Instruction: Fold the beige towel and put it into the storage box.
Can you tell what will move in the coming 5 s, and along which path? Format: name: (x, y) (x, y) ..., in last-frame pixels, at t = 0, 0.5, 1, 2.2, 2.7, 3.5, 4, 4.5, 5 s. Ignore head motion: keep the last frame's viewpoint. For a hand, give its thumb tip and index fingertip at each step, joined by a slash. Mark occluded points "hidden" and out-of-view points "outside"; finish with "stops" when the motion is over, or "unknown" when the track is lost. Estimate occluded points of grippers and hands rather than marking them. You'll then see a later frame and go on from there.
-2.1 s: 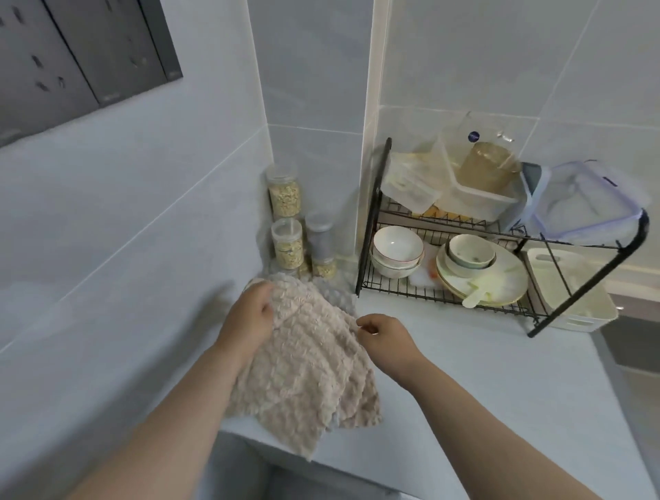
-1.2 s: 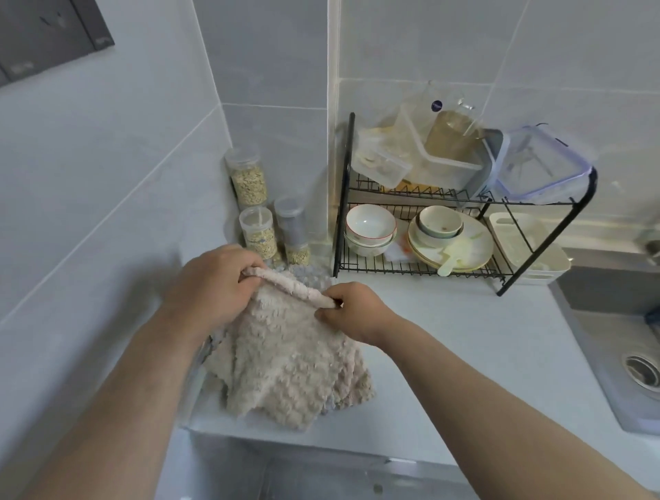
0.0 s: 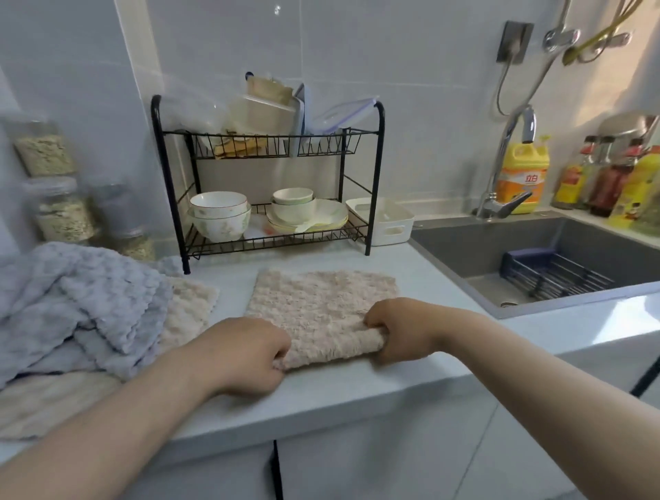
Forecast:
beige towel: (323, 312) (320, 338) (322, 343) (326, 340) (324, 343) (342, 335) (349, 323) (315, 329) (308, 331)
left hand: (281, 365)/(265, 358) (279, 353)/(294, 295) (262, 277)/(250, 276) (247, 317)/(257, 319) (234, 369)/(243, 374) (317, 383)/(312, 316) (321, 314)/(303, 283) (277, 335)/(276, 311) (249, 307)/(262, 300)
right hand: (378, 357)/(379, 343) (352, 344)/(357, 304) (360, 262)/(376, 274) (404, 298)/(400, 301) (413, 355)/(413, 354) (394, 313)/(401, 316) (413, 295)/(416, 274) (301, 295)/(302, 265) (323, 284)/(313, 278)

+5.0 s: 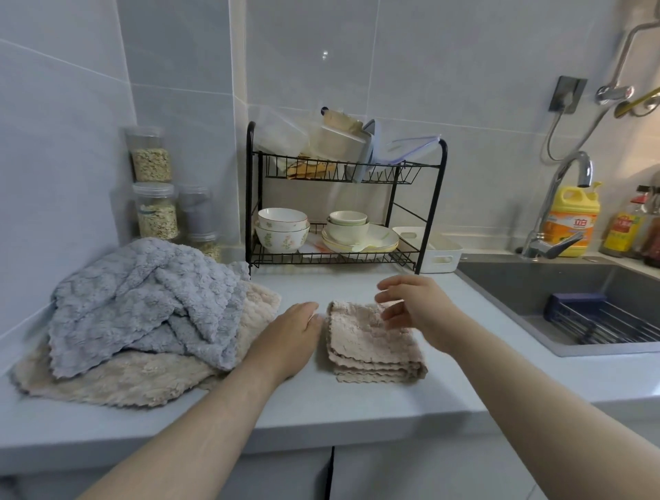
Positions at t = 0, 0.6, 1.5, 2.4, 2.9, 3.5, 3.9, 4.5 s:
beige towel: (371, 343) (373, 344) (407, 308) (399, 312) (395, 320) (401, 306) (399, 304) (416, 266)
left hand: (318, 314)/(325, 310) (371, 301)/(353, 288) (382, 298)/(389, 296) (354, 320)/(370, 297) (376, 334)/(376, 306) (372, 315)/(373, 297) (366, 311)/(369, 297) (380, 282)/(383, 270)
right hand: (389, 300)/(379, 293) (400, 334)/(415, 345) (415, 317)/(417, 306) (430, 330)/(420, 307) (410, 338)/(419, 291) (419, 318)/(422, 298) (418, 319)/(419, 299) (443, 288)/(441, 279)

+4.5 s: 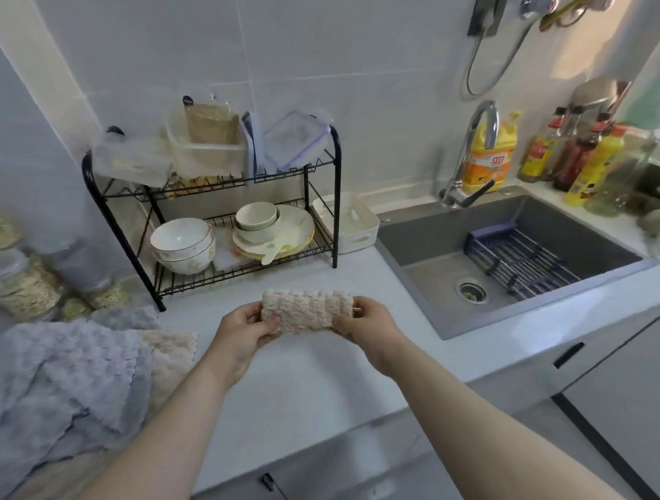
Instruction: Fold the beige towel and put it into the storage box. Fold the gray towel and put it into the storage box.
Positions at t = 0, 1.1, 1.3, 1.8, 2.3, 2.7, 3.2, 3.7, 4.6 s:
beige towel: (307, 310) outside outside outside outside outside outside outside outside
left hand: (279, 325)/(280, 312) outside outside outside outside outside outside outside outside
right hand: (335, 325)/(334, 315) outside outside outside outside outside outside outside outside

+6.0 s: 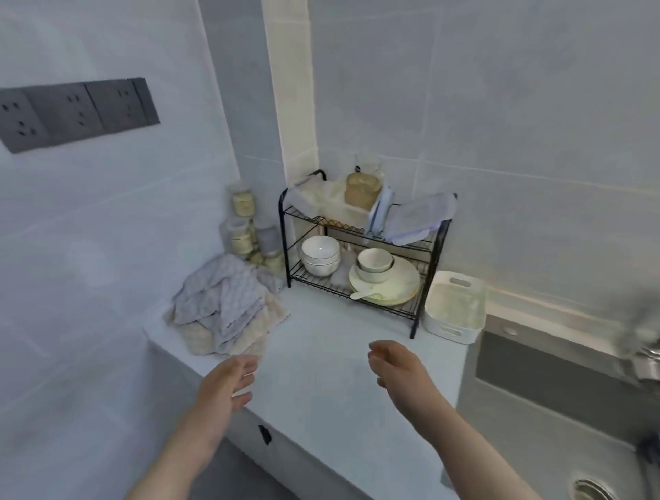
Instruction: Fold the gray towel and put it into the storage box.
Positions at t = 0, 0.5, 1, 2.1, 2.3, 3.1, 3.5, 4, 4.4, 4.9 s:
gray towel: (222, 297) (222, 297) (218, 286) (237, 252) (302, 262) (336, 372) (341, 380) (330, 377) (330, 388) (328, 391)
left hand: (247, 356)/(258, 360) (188, 314)/(192, 305) (198, 299)/(199, 301) (242, 217)/(248, 211) (288, 241)/(292, 239) (312, 380)/(334, 350) (327, 318)/(338, 307) (297, 347)/(305, 343) (279, 378)/(284, 380) (284, 398)/(270, 394)
right hand: (373, 357)/(368, 345) (261, 304)/(258, 303) (212, 301)/(229, 298) (301, 250)/(292, 255) (358, 273)/(346, 280) (363, 412)/(372, 381) (408, 353)/(413, 345) (402, 390)/(395, 378) (372, 441)/(371, 436) (368, 436)/(370, 442)

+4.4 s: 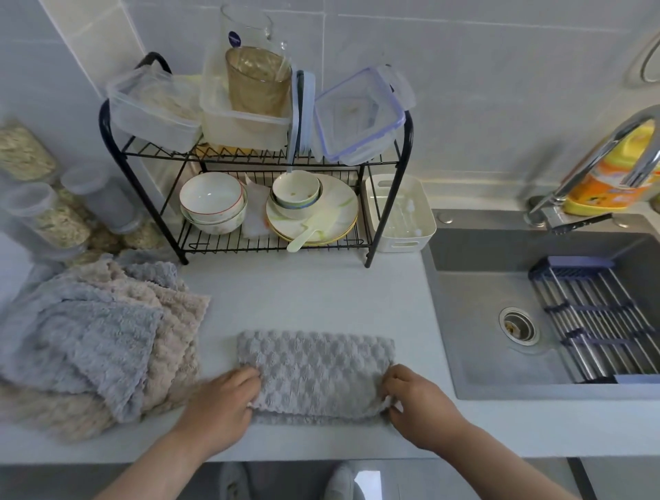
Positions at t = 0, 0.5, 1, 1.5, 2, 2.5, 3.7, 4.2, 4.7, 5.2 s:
gray towel: (317, 375) (318, 383) (326, 357) (327, 335) (287, 339) (309, 338) (302, 339) (249, 317) (191, 297) (296, 282)
left hand: (245, 399)/(253, 398) (268, 425)/(247, 432) (297, 384)/(286, 327) (277, 360)/(270, 315) (278, 359)/(262, 310) (301, 353)/(302, 312) (282, 323)/(285, 314) (229, 325)/(228, 309) (182, 305)/(183, 266) (260, 284)/(280, 237)
right hand: (391, 409)/(384, 401) (389, 409)/(389, 410) (390, 350)/(396, 354) (378, 324)/(376, 299) (289, 344)/(286, 312) (346, 338)/(346, 337) (326, 346)/(320, 318) (293, 329)/(280, 306) (222, 313)/(249, 282) (349, 323)/(366, 285)

